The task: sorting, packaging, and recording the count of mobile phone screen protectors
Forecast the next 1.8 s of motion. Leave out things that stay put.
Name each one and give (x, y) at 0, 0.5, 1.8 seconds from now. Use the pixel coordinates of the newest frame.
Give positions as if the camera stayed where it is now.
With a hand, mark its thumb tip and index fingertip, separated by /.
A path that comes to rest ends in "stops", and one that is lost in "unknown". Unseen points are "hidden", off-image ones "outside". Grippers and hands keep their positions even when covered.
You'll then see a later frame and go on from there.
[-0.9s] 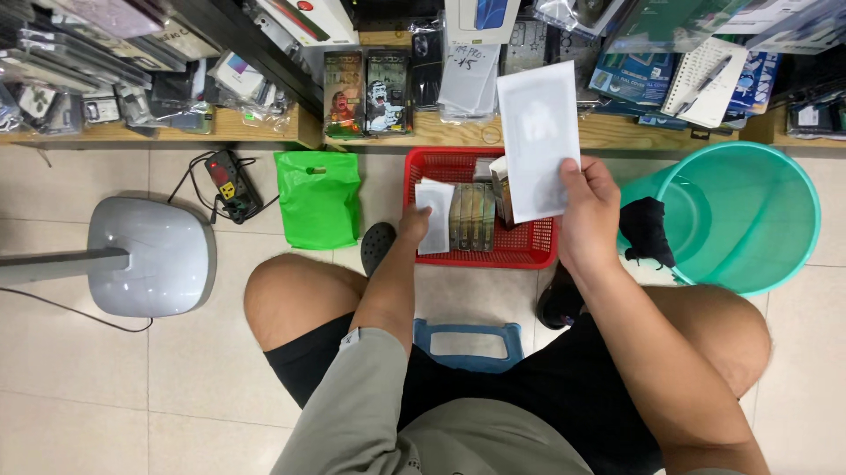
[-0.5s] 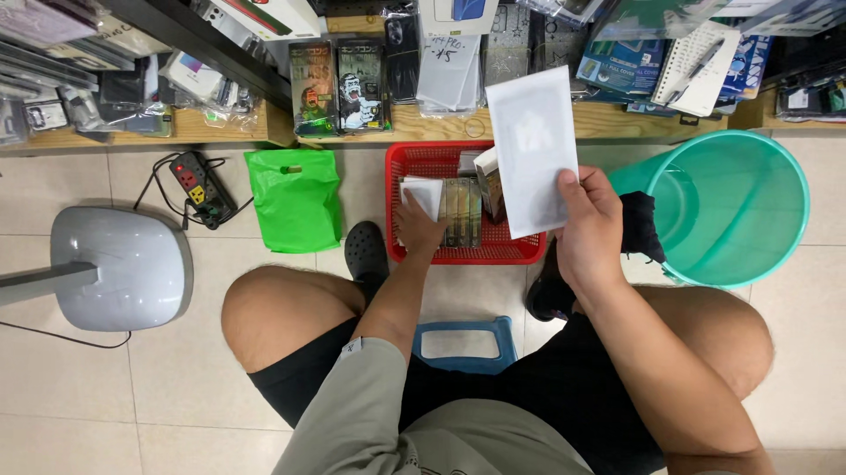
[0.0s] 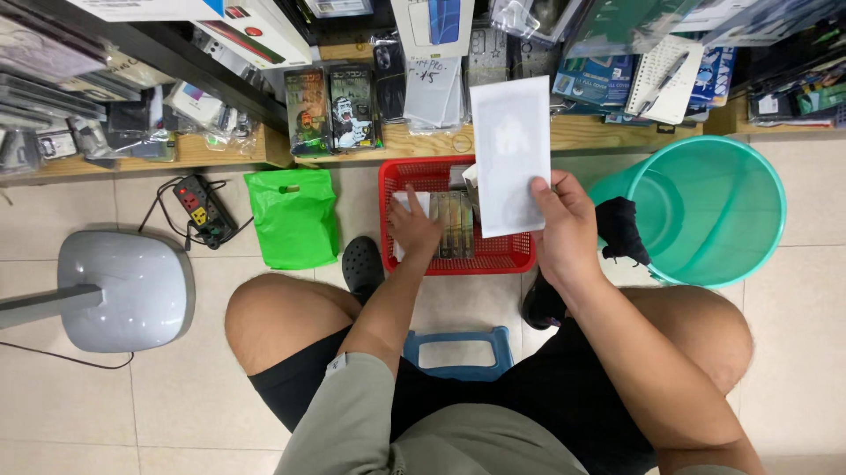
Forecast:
white sleeve pouch with a dark item inside: (512, 156) (464, 199) (490, 276)
stack of white sleeve packets: (410, 222) hidden (407, 247)
left hand: (443, 213)/(408, 184) (424, 165)/(504, 163) (453, 227)/(527, 250)
right hand: (540, 181)/(534, 182) (483, 226)/(479, 226) (580, 214)/(520, 155)

